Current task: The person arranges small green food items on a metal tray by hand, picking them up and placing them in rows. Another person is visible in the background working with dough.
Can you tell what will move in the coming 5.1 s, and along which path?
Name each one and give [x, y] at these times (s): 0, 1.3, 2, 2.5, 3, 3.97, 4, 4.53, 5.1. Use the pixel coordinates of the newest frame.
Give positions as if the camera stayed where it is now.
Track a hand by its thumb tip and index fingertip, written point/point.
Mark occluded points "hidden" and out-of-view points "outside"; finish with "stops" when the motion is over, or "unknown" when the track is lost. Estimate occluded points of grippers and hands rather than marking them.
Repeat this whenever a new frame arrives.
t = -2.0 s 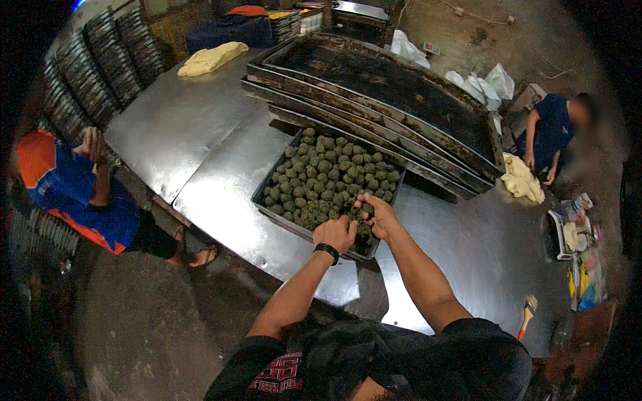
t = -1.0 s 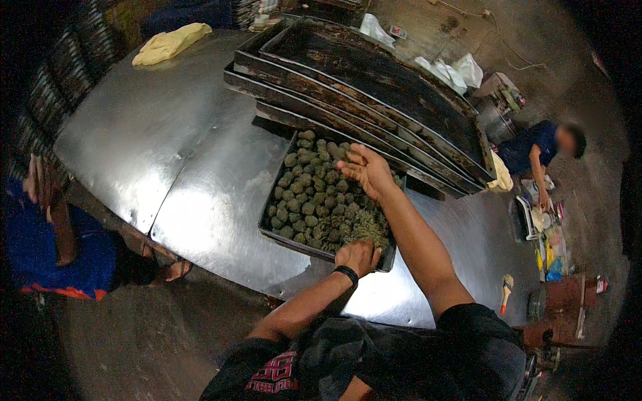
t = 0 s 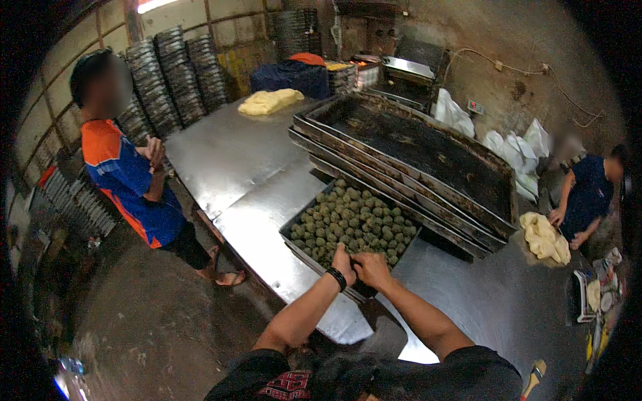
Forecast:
left hand: [340, 240]/[354, 246] [350, 264]/[345, 258] [334, 262]/[328, 260] [344, 270]/[339, 267] [344, 267]/[340, 258] [341, 268]/[329, 265] [347, 267]/[336, 263] [369, 278]/[368, 268] [371, 286]/[370, 272]
right hand: [357, 267]/[355, 255] [373, 249]/[372, 252] [356, 249]/[352, 254] [369, 249]/[364, 260] [379, 246]/[369, 258] [405, 261]/[398, 283] [407, 259]/[399, 281] [395, 244]/[391, 259] [403, 257]/[395, 269]

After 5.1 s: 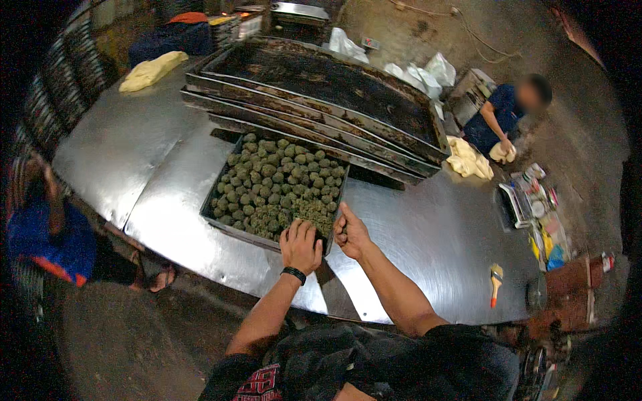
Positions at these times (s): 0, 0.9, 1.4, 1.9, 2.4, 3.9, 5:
left hand: [319, 241]/[312, 227] [301, 228]/[299, 215] [300, 233]/[300, 221] [313, 215]/[312, 186] [301, 203]/[298, 185] [468, 349]/[466, 346] [497, 322]/[490, 319]
right hand: [345, 203]/[340, 217] [350, 181]/[344, 197] [358, 162]/[353, 163] [302, 178]/[287, 184] [274, 187]/[266, 180] [479, 367]/[474, 365] [509, 303]/[505, 306]

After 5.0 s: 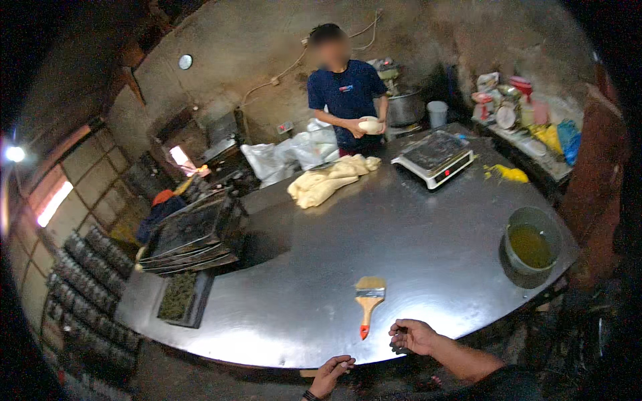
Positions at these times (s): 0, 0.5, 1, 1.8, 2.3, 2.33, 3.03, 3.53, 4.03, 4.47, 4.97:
left hand: [343, 362]/[347, 357] [320, 373]/[329, 369] [268, 361]/[276, 360] [234, 345]/[243, 344] [232, 355]/[235, 347] unknown
right hand: [397, 323]/[391, 331] [356, 344]/[352, 350] [317, 347]/[314, 351] [271, 331]/[269, 337] [287, 357]/[284, 357] [290, 358]/[287, 358] [361, 379]/[365, 372] [326, 349]/[342, 344] [349, 370]/[360, 358] [368, 360]/[397, 347] [367, 370]/[389, 356]

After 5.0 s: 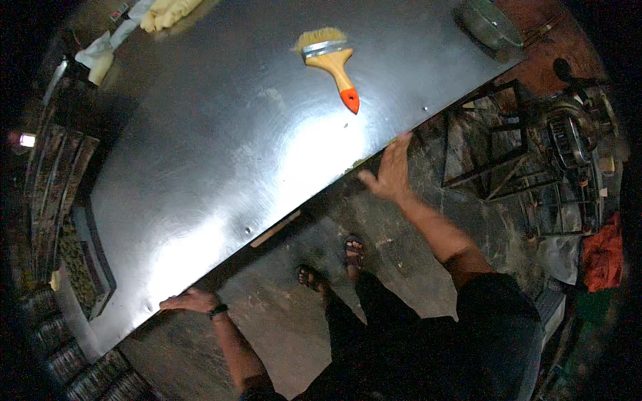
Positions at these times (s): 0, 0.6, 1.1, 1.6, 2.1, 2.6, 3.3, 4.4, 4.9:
left hand: [186, 279]/[161, 298] [260, 326]/[233, 331] unknown
right hand: [365, 174]/[389, 138] [506, 118]/[443, 85] [398, 112]/[438, 76] [405, 141]/[438, 105] [337, 191]/[361, 145] [207, 235]/[199, 239] [216, 288]/[204, 261] [78, 283]/[84, 296] [95, 280]/[94, 277]

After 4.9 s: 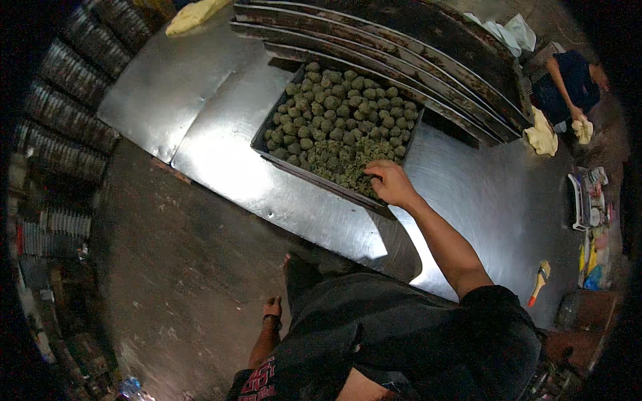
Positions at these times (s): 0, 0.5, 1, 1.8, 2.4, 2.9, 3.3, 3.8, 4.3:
small green filling ball: hidden [357, 171] [361, 141] hidden hidden hidden hidden hidden hidden
left hand: [278, 297]/[275, 298] [249, 246]/[248, 246] [243, 218]/[244, 219] [271, 282]/[269, 283] [256, 253]/[259, 256] [267, 196]/[269, 202] [284, 195]/[284, 200] [268, 247]/[267, 251] [280, 299]/[280, 303]
right hand: [374, 171]/[370, 166] [352, 179]/[356, 166] [346, 143]/[360, 136] [364, 191]/[356, 170] [341, 168]/[343, 169] [372, 170]/[375, 165] [338, 169]/[340, 163] [349, 170]/[350, 167] [365, 151]/[382, 145]

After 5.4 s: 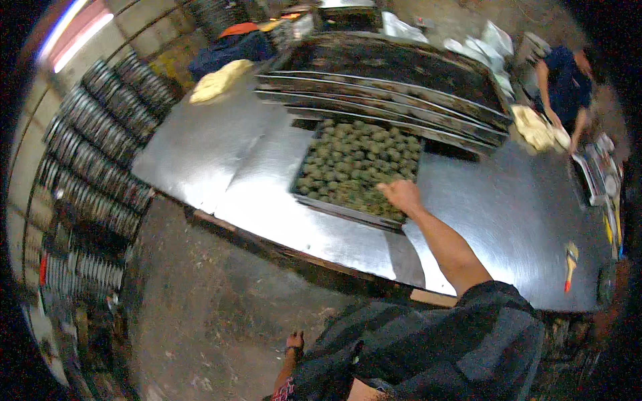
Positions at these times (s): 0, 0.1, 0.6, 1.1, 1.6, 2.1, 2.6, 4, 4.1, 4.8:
left hand: [298, 323]/[297, 325] [305, 301]/[305, 304] [315, 310]/[311, 315] [299, 286]/[299, 289] [299, 279]/[298, 279] [319, 318]/[316, 319] [294, 285]/[291, 291] [348, 215]/[357, 199] [346, 214]/[355, 199] [349, 212]/[352, 190]
right hand: [376, 186]/[392, 195] [377, 183]/[383, 187] [389, 174]/[394, 186] [388, 208]/[392, 207] [390, 188]/[391, 186] [381, 180]/[388, 189] [388, 171]/[390, 180] [375, 202]/[370, 192] [366, 204]/[359, 192] [380, 200]/[377, 197]

